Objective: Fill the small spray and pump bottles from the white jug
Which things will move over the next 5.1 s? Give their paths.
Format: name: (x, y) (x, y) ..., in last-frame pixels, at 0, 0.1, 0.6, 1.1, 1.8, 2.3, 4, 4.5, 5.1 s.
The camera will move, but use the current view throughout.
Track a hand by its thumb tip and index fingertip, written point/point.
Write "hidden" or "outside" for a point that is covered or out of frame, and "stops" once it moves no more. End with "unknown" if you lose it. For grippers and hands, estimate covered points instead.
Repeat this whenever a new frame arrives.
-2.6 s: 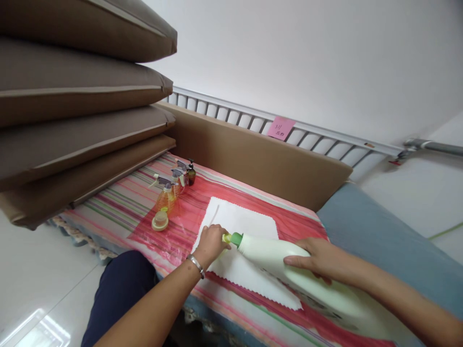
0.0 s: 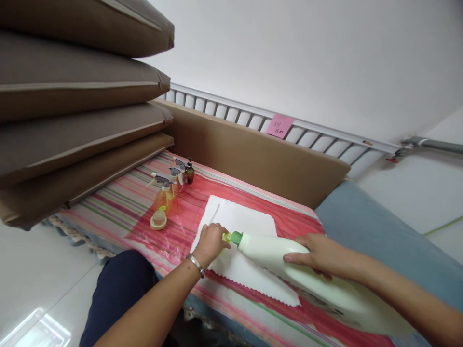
white jug with green spout: (318, 282) (318, 283) (318, 283) (299, 290) (266, 228) (262, 227) stops
yellow translucent spray bottle: (221, 240) (221, 240) (220, 239) (214, 243) (214, 240) (216, 239) (267, 307) (229, 296) (213, 228)
grey and pale green spray head with tube: hidden hidden hidden hidden hidden hidden hidden (242, 280) (286, 241)
left hand: (230, 245)/(228, 235) (231, 244)/(228, 235) (230, 244)/(227, 234) (222, 239)/(221, 228) (221, 236)/(219, 226) (222, 237)/(220, 227) outside/(259, 262) (233, 336)/(231, 258) (217, 238)/(219, 217)
right hand: (284, 256)/(294, 260) (284, 257)/(294, 260) (283, 256)/(293, 261) (289, 254)/(304, 273) (279, 233)/(277, 242) (270, 239)/(267, 244) (257, 282)/(231, 268) (240, 281)/(233, 274) (272, 236)/(273, 244)

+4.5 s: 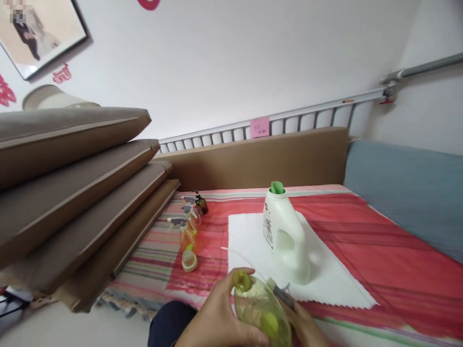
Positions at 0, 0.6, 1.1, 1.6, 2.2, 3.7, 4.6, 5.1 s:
yellow translucent spray bottle: (260, 310) (240, 249) (244, 249) (245, 249) (247, 250) (240, 246) (236, 252) (234, 252)
grey and pale green spray head with tube: (282, 294) (294, 235) (257, 222) (246, 226) (246, 231) (242, 233) (239, 234) (238, 234)
left hand: outside/(253, 271) (247, 258)/(241, 236) (247, 268)/(243, 235) (248, 267)/(243, 239) (250, 268)/(245, 239) (249, 242)/(244, 236) (245, 244)/(245, 237) (244, 246)/(243, 236)
right hand: (278, 295)/(273, 291) (279, 236)/(290, 243) (250, 229)/(259, 234) (245, 227)/(249, 231) (246, 233)/(249, 236) (242, 236)/(244, 236) (240, 237)/(241, 237) (239, 238)/(240, 237)

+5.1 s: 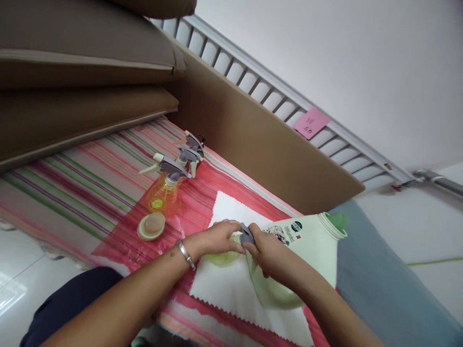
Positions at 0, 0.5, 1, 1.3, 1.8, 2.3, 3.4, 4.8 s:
yellow translucent spray bottle: (226, 251) (231, 247) (227, 251) (231, 247) (234, 247) (235, 247) (231, 248) (251, 244)
grey and pale green spray head with tube: (247, 235) (248, 236) (247, 236) (249, 236) (248, 240) (246, 242) (252, 247) (319, 258)
left hand: (248, 256)/(249, 239) (249, 257)/(244, 239) (247, 256)/(245, 240) (247, 256)/(245, 237) (245, 260)/(245, 237) (240, 268)/(240, 237) (232, 274)/(240, 234) (239, 252)/(253, 227)
right hand: (248, 243)/(247, 240) (247, 242)/(248, 241) (247, 242)/(247, 241) (248, 240)/(246, 240) (249, 248)/(239, 237) (247, 246)/(242, 239) (241, 246)/(239, 228) (303, 256)/(307, 233)

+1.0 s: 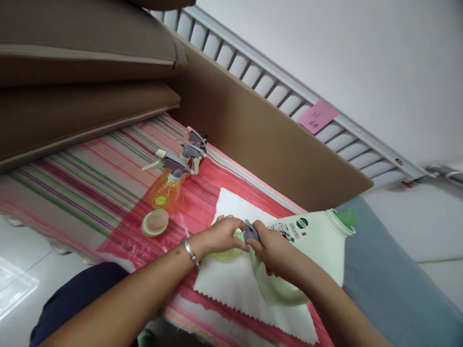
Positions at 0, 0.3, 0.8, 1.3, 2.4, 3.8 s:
yellow translucent spray bottle: (230, 248) (235, 244) (237, 243) (238, 243) (234, 244) (255, 241)
grey and pale green spray head with tube: (250, 232) (252, 233) (251, 237) (249, 239) (256, 243) (325, 255)
left hand: (251, 253)/(249, 237) (251, 252)/(249, 234) (249, 257)/(249, 234) (244, 264)/(243, 233) (236, 270)/(243, 231) (243, 248)/(257, 223)
right hand: (251, 239)/(250, 237) (252, 237)/(250, 236) (253, 245)/(243, 234) (251, 243)/(246, 236) (245, 242)/(243, 225) (309, 253)/(314, 230)

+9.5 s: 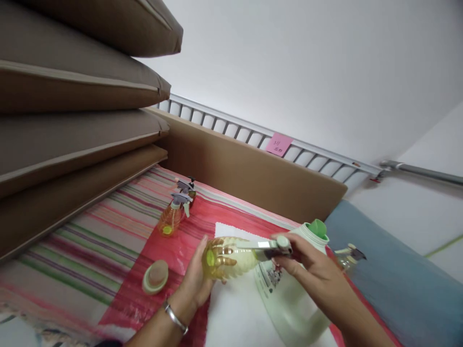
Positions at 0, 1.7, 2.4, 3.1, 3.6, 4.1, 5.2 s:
yellow translucent spray bottle: (231, 258) (225, 294) (226, 294) (227, 293) (238, 309) (228, 286) (237, 290)
grey and pale green spray head with tube: (275, 248) (258, 297) (246, 274) (339, 240) (248, 268) hidden hidden
left hand: (207, 235)/(224, 241) (240, 302)/(245, 281) (243, 299)/(240, 281) (248, 302)/(245, 279) (255, 317)/(253, 282) (245, 286)/(240, 264) (250, 305)/(248, 271)
right hand: (274, 256)/(271, 246) (265, 303)/(249, 289) (258, 287)/(252, 259) (324, 246)/(321, 237) (246, 270)/(235, 266) (326, 322)/(315, 316) unknown

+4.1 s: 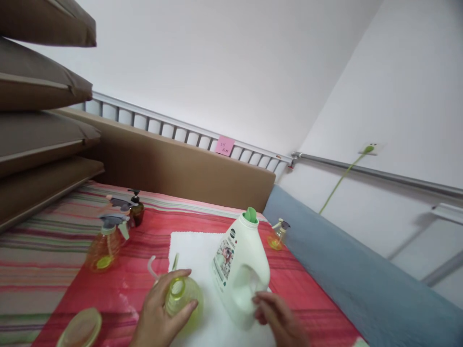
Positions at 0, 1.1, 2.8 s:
white jug with green spout: (241, 268) hidden (272, 303)
left hand: (191, 297)/(187, 274) (198, 314)/(197, 278) (204, 325)/(200, 285)

